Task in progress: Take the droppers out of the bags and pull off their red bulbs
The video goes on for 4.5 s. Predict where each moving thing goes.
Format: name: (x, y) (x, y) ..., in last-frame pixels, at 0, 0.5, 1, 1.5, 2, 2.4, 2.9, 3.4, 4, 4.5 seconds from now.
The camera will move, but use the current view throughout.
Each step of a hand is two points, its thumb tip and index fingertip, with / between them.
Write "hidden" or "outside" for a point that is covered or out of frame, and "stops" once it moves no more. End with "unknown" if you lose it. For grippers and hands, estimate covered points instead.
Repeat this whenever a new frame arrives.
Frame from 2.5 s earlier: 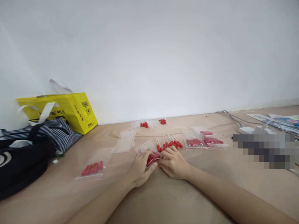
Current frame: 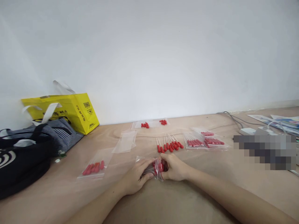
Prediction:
bunch of red-bulb droppers: (161, 167) (167, 158) (193, 142) (165, 144) (162, 146) hidden hidden hidden hidden hidden
bunch of red-bulb droppers: hidden hidden (156, 163) (156, 163) (156, 163) (156, 163) (156, 163) (156, 163) (156, 167) (170, 168)
red-bulb dropper: hidden hidden hidden hidden (156, 145) (153, 147) (151, 149) (157, 151) stops
left hand: (152, 174)/(157, 160) (150, 172)/(156, 162) (144, 173)/(152, 163) (145, 180)/(151, 165) (145, 183)/(151, 166) (147, 138)/(147, 134) (151, 145)/(149, 140) (153, 165)/(154, 153) (154, 175)/(156, 160) unknown
right hand: (161, 177)/(160, 168) (166, 164)/(167, 157) (192, 145)/(193, 141) (166, 144)/(163, 143) (164, 151)/(165, 145) (172, 159)/(170, 155) (169, 166)/(168, 167) (168, 167)/(160, 166) (159, 170)/(161, 166) (171, 172)/(173, 169)

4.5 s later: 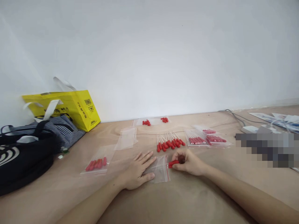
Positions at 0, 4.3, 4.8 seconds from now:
clear zip bag: (99, 161) (92, 173) (87, 177)
bunch of red-bulb droppers: (93, 165) (89, 177) (83, 182)
right hand: (172, 168)/(174, 165) (174, 149)/(172, 146) (173, 150)/(171, 146)

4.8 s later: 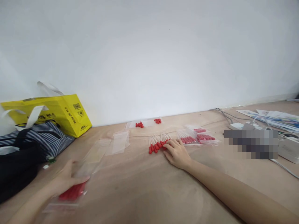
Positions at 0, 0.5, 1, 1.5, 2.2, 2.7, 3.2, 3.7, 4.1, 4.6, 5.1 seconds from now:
clear zip bag: (74, 188) (107, 177) (139, 167) (144, 168) (145, 174) (145, 174) (145, 174) (145, 174) (144, 174) (144, 176) (142, 180)
bunch of red-bulb droppers: (70, 194) (107, 181) (140, 170) (149, 169) (150, 174) stops
right hand: (165, 152)/(163, 148) (165, 152)/(164, 149) (158, 173)/(155, 168) (161, 168)/(158, 166) (161, 167)/(163, 171) (162, 168)/(168, 173) (161, 168)/(162, 171) (161, 168)/(165, 172) (159, 168)/(161, 170) (160, 164)/(163, 170) (158, 172)/(153, 167)

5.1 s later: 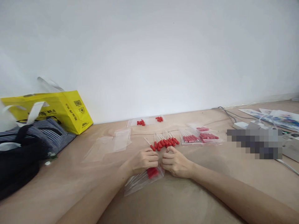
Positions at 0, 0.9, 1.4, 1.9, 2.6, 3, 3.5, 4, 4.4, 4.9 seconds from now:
clear zip bag: (144, 177) (150, 170) (149, 171) (150, 172) (154, 171) (154, 171) (153, 171) (153, 171) (147, 174) (147, 174)
bunch of red-bulb droppers: (153, 174) (155, 172) (154, 171) (158, 169) (166, 169) (168, 169) (175, 164) (182, 161) (188, 138) (178, 135)
left hand: (158, 163)/(155, 166) (149, 181)/(154, 160) (150, 183)/(153, 160) (150, 184)/(151, 161) stops
right hand: (160, 170)/(156, 164) (162, 173)/(154, 162) (158, 176)/(157, 170) (161, 182)/(156, 167) (167, 176)/(166, 171) (169, 178)/(163, 166) (176, 171)/(172, 161) (180, 166)/(176, 164) (184, 139)/(183, 137) (176, 136)/(176, 137)

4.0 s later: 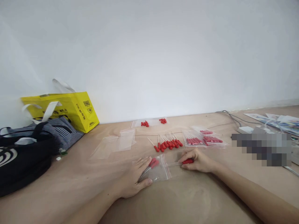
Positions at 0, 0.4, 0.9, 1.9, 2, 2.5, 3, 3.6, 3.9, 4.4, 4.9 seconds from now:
clear zip bag: (156, 170) (151, 173) (151, 173) (154, 170) (153, 170) (154, 170) (154, 170) (155, 170) (154, 170) (145, 171) (114, 149)
bunch of red-bulb droppers: (185, 162) (191, 140) (181, 137) stops
bunch of red-bulb droppers: (153, 163) (153, 163) (153, 163) (153, 163) (153, 163) (153, 163) (156, 164) (167, 165) (173, 160) (171, 136) (158, 140)
left hand: (151, 181)/(152, 160) (153, 156)/(150, 147) (159, 149)/(156, 141) (149, 177)/(152, 160) (149, 177)/(153, 160) (150, 177)/(154, 161) (150, 178)/(153, 160) (149, 178)/(152, 161) (146, 176)/(149, 161) (142, 173)/(138, 161) (111, 145)/(109, 149)
right hand: (183, 167)/(179, 164) (187, 140)/(186, 139) (179, 137)/(179, 139) (164, 164)/(165, 167) (162, 164)/(162, 164) (158, 169)/(158, 164) (157, 169)/(157, 162) (168, 172)/(170, 165) (175, 163)/(177, 159) (171, 137)/(171, 136) (156, 145)/(155, 146)

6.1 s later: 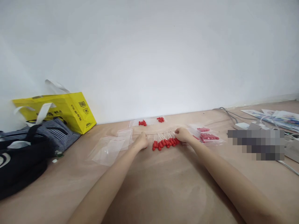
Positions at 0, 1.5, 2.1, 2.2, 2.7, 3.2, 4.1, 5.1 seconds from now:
clear zip bag: (195, 135) (190, 138) (190, 138) (192, 137) (148, 177) (143, 174) (146, 177) (145, 179)
left hand: (148, 140)/(146, 136) (148, 148)/(149, 148) (149, 149)/(149, 147) (148, 148)/(149, 146) (136, 151)/(139, 150) (148, 180)/(152, 163) (156, 166)/(165, 161) (159, 168)/(157, 170)
right hand: (177, 137)/(175, 136) (190, 143)/(192, 137) (192, 136)/(196, 136) (193, 131)/(196, 133) (157, 166)/(159, 161) (166, 161)/(166, 161) (164, 173)/(163, 170) (164, 169)/(163, 173)

